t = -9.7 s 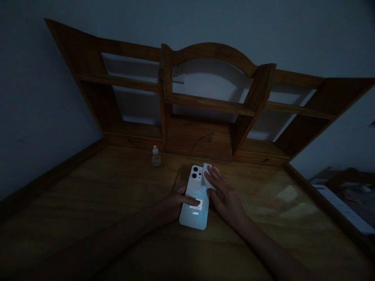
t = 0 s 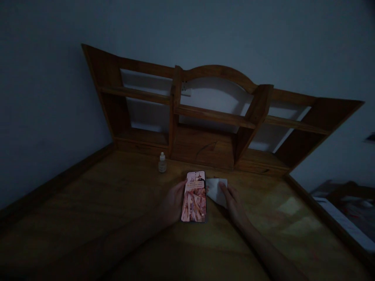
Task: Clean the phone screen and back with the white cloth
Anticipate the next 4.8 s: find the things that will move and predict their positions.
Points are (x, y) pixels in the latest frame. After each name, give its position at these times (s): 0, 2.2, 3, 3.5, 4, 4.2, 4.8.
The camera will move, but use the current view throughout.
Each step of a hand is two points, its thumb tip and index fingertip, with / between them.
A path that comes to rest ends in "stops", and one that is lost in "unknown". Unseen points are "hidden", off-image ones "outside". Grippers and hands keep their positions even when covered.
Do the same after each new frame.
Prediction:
white smartphone: (195, 196) hidden (195, 202) (230, 189) (238, 180) (241, 181) (219, 206)
white cloth: (216, 191) (146, 187) (148, 194) stops
clear phone case: (189, 206) (189, 206) (189, 206) (189, 206) (190, 192) (197, 193) (200, 201)
right hand: (222, 183)/(215, 184) (149, 176)/(149, 179) (204, 200)/(193, 203) (228, 184)/(223, 183) (239, 178)/(235, 178) (241, 178)/(237, 179) (221, 202)/(216, 185)

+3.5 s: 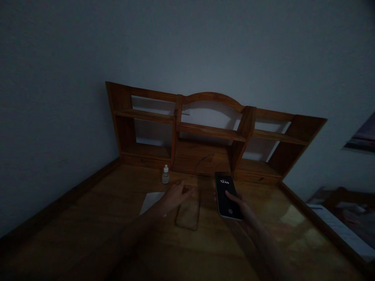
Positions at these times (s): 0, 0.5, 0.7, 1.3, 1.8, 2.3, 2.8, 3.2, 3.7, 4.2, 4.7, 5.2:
white smartphone: (227, 195) (235, 188) (237, 189) (218, 211) (216, 216) (219, 214) (217, 215) (217, 215) (215, 214) (212, 215) stops
clear phone case: (189, 208) (191, 202) (197, 203) (200, 211) (202, 212) (212, 214) (214, 216) (215, 216) (214, 215) (212, 215) stops
left hand: (193, 189)/(191, 186) (184, 189)/(185, 179) (189, 190)/(187, 180) (189, 186)/(191, 191) (191, 188)/(193, 190) (198, 196)/(197, 189) (198, 191)/(200, 191) (203, 201)/(199, 190) (206, 209)/(199, 190) (207, 208)/(196, 193) (206, 207)/(197, 191) (204, 204)/(196, 188)
right hand: (225, 191)/(221, 190) (235, 186)/(233, 186) (237, 186)/(233, 187) (220, 208)/(215, 192) (217, 213)/(212, 195) (221, 211)/(218, 193) (217, 211)/(217, 193) (217, 210)/(215, 193) (215, 208)/(214, 193) (213, 206)/(212, 196) (219, 201)/(212, 198) (225, 197)/(229, 212)

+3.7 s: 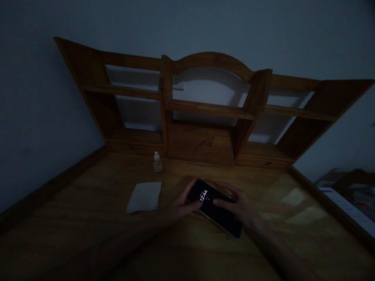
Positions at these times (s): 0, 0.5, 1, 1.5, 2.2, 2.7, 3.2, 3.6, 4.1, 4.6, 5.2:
white smartphone: (215, 208) (212, 208) (211, 206) (211, 205) (215, 214) (216, 214) (212, 197) (213, 200) (216, 200) (220, 200) (222, 205)
clear phone case: (214, 208) (211, 208) (211, 207) (211, 205) (215, 215) (216, 215) (212, 198) (213, 201) (216, 201) (220, 201) (222, 206)
left hand: (204, 204)/(197, 180) (205, 201)/(194, 182) (204, 200)/(194, 180) (202, 197)/(194, 177) (203, 201)/(201, 182) (203, 196)/(199, 183) (203, 226)/(205, 194) (204, 233)/(207, 195) (207, 222)/(210, 191) (206, 213)/(209, 191) (208, 214)/(212, 196)
right hand: (215, 202)/(215, 183) (213, 198)/(212, 186) (220, 193)/(212, 189) (227, 188)/(232, 204) (217, 200)/(214, 206) (217, 195)/(216, 203) (220, 189)/(219, 192) (222, 186)/(224, 179) (233, 181)/(230, 180) (236, 179)/(231, 177) unknown

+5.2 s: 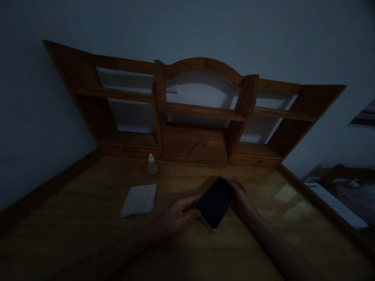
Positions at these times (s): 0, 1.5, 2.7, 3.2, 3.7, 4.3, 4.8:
white smartphone: (215, 203) (214, 211) (216, 219) stops
clear phone case: (215, 204) (214, 212) (216, 220) stops
left hand: (202, 212)/(206, 195) (201, 236)/(204, 225) (208, 253)/(210, 237) (207, 253)/(210, 235) (207, 256)/(209, 237) (208, 254)/(210, 238) (209, 252)/(210, 238)

